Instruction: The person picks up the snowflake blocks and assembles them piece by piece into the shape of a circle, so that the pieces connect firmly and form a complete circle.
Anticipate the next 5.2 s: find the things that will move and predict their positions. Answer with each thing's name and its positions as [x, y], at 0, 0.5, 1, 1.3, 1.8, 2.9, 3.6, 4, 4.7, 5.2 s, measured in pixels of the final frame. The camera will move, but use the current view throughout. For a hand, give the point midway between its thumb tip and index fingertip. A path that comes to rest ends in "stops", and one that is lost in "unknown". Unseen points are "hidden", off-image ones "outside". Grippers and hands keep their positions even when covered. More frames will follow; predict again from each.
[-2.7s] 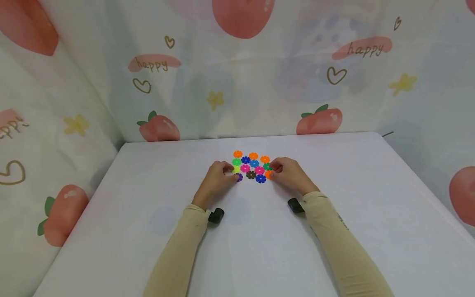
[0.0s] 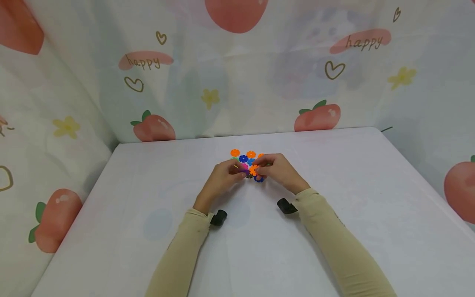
purple snowflake block: [245, 172] [245, 173] [241, 169] [236, 168] [236, 169] [241, 169] [238, 176] [232, 180] stops
orange snowflake block: [254, 170] [251, 173] [247, 168] [243, 166] [243, 167] [247, 168] [245, 171] [238, 174] [243, 176] [241, 177]
dark blue snowflake block: [259, 178] [259, 178] [259, 178] [259, 178] [260, 176] [255, 167] [252, 168] [251, 169] [249, 173] [248, 172]
right hand: [262, 168] [261, 170] [263, 162] [267, 170] [270, 176] [265, 169] [260, 171] [260, 171] [257, 176] [256, 175]

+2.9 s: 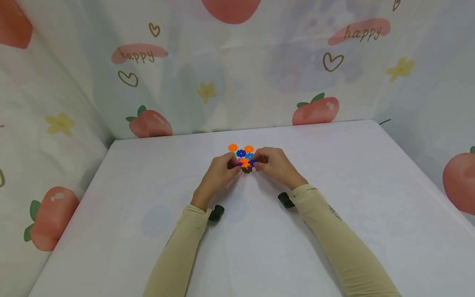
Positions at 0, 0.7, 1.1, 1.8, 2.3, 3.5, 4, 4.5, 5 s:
purple snowflake block: [239, 164] [236, 172] [230, 176] [234, 177] [232, 176] [225, 176] [226, 177] [228, 177] [232, 178]
orange snowflake block: [245, 163] [242, 166] [236, 170] [241, 172] [239, 172] [232, 170] [233, 171] [235, 171] [238, 172]
right hand: [263, 165] [258, 166] [258, 167] [255, 171] [254, 170] [262, 163] [257, 171] [260, 166] [253, 167]

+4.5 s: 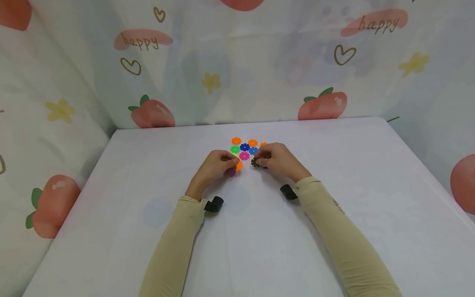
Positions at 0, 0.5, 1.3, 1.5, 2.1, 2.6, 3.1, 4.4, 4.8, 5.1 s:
purple snowflake block: [232, 172] [236, 173] [236, 179] [236, 178] [237, 179] [239, 180] [241, 181] [241, 187] [240, 191] [241, 192]
orange snowflake block: [239, 166] [243, 167] [238, 173] [236, 172] [239, 173] [242, 173] [244, 174] [239, 178] [237, 182] [237, 184]
dark blue snowflake block: hidden hidden hidden [264, 165] [267, 162] [260, 158] [255, 160] [246, 164] [244, 167] [243, 167]
dark brown snowflake block: [255, 162] [249, 163] [244, 164] [241, 162] [242, 164] [246, 164] [248, 165] [242, 171] [240, 174] [239, 176]
left hand: [247, 161] [250, 161] [253, 167] [252, 166] [252, 167] [255, 168] [256, 169] [250, 163] [251, 166] [250, 167]
right hand: [265, 161] [258, 163] [256, 162] [262, 156] [277, 161] [271, 155] [266, 157] [257, 161] [256, 161] [270, 148]

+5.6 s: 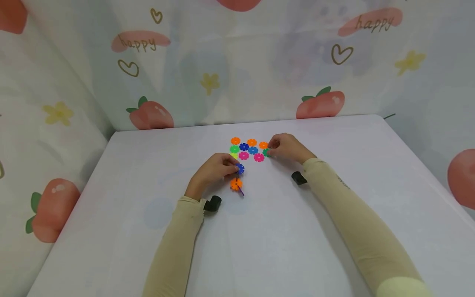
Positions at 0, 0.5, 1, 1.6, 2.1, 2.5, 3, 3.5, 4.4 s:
dark green snowflake block: [266, 153] [268, 152] [264, 154] [248, 164] [245, 166] [243, 169] [241, 170] [245, 168] [239, 166]
right hand: [277, 150] [278, 152] [274, 155] [259, 165] [255, 168] [254, 169] [252, 170] [256, 163] [273, 146]

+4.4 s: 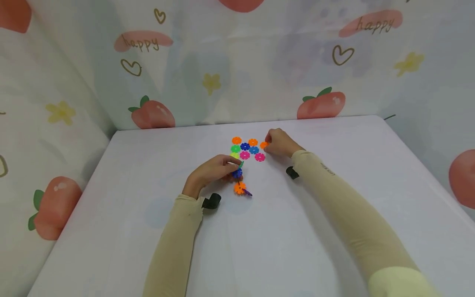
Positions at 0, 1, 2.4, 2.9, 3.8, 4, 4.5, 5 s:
dark green snowflake block: [240, 165] [243, 165] [242, 163] [240, 167] [237, 172] stops
orange snowflake block: [264, 145] [248, 158] [247, 158] [244, 161] [239, 165] stops
pink snowflake block: [260, 157] [260, 157] [260, 157] [260, 157] [260, 157] [259, 156] [257, 155] [249, 163]
right hand: [274, 146] [258, 155] [258, 156] [254, 158] [268, 150] [267, 156] [266, 156] [258, 164]

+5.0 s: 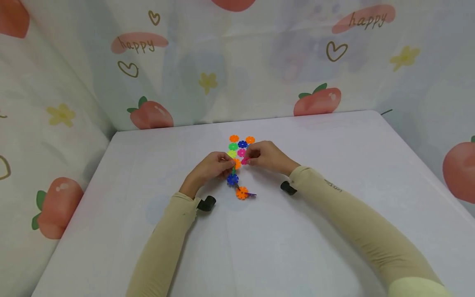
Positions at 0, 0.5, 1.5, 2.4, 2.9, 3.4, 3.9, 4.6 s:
dark blue snowflake block: [232, 179] [233, 182] [230, 185] [227, 189] stops
dark brown snowflake block: [237, 186] [239, 189] [235, 192] [233, 194] stops
dark green snowflake block: [234, 172] [235, 175] [232, 177] [227, 181] stops
orange snowflake block: [237, 164] [237, 167] [235, 170] [228, 175] stops
pink snowflake block: [246, 161] [242, 162] [238, 166] [234, 167] stops
right hand: [255, 162] [252, 163] [249, 166] [255, 143] [252, 149] [259, 148] stops

